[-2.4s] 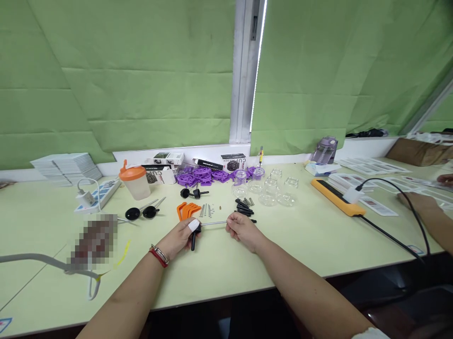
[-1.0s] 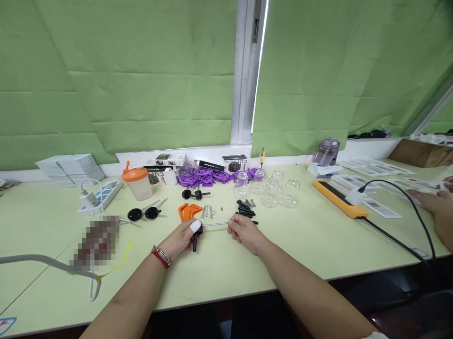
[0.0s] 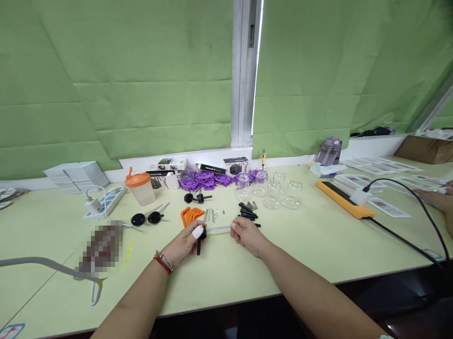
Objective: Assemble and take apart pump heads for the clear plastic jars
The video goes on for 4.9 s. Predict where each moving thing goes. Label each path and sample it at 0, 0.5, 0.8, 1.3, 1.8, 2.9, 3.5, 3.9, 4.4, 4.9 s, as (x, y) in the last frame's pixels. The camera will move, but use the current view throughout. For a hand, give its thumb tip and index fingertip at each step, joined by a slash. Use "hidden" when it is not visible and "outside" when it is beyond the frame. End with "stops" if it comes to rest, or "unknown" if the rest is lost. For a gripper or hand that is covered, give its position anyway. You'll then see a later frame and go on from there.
black pump head with metal stem: (203, 234) (192, 219) (171, 188) (179, 197) stops
black pump head with metal stem: (156, 217) (156, 217) (156, 217) (156, 217) (156, 217) (155, 215) (193, 229) (192, 237) (192, 237) (198, 237)
left hand: (205, 227)/(208, 230) (191, 212)/(195, 210) (177, 193)/(175, 188) (180, 199)/(177, 196) (182, 198)/(179, 193) (159, 216)/(159, 214) (200, 231)/(198, 230) (199, 242)/(197, 238) (199, 243)/(199, 239) (204, 245)/(205, 240)
right hand: (231, 223)/(233, 231) (231, 221)/(233, 227) (230, 223)/(232, 229) (230, 221)/(233, 230) (230, 221)/(232, 230) (229, 228)/(232, 231) (229, 213)/(227, 215) (224, 212)/(226, 212) (228, 217)/(227, 217) (230, 232)/(232, 230)

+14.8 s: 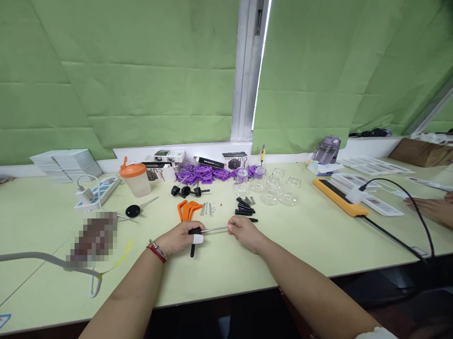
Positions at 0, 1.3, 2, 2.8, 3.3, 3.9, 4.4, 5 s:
black pump head with metal stem: (198, 232) (198, 232) (198, 232) (161, 175) (165, 185) (167, 187) stops
black pump head with metal stem: (134, 210) (134, 210) (134, 210) (134, 210) (134, 210) (134, 210) (138, 207) (175, 195)
left hand: (206, 238)/(206, 236) (206, 239)/(207, 236) (206, 239)/(206, 236) (165, 181)/(164, 176) (167, 190)/(164, 188) (169, 192)/(164, 188) (146, 211)/(144, 206) (179, 202)/(176, 192)
right hand: (229, 227)/(229, 231) (228, 228)/(229, 232) (229, 226)/(229, 231) (229, 220)/(229, 228) (228, 219)/(230, 230) (228, 219)/(230, 230) (228, 220)/(230, 231) (225, 214)/(221, 212)

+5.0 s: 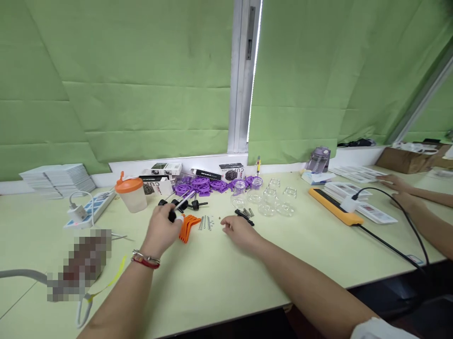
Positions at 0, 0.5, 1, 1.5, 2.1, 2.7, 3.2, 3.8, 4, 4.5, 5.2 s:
black pump head with metal stem: (175, 212) (190, 224) (196, 232) (204, 243) (202, 245) stops
tiny metal nut: (219, 218) (223, 220) (227, 222) hidden hidden hidden hidden hidden hidden hidden hidden
left hand: (177, 218)/(175, 207) (194, 234)/(195, 221) (198, 240)/(202, 226) (206, 256)/(208, 242) (203, 250)/(207, 231) (206, 249)/(204, 250) stops
right hand: (224, 228)/(221, 226) (226, 221)/(221, 222) (230, 226)/(226, 226) (231, 240)/(231, 237) (231, 239)/(232, 237) (232, 238)/(233, 234) (232, 238)/(231, 239) (231, 238)/(231, 239) (231, 238)/(233, 239) (231, 238)/(235, 243) (233, 235)/(236, 246)

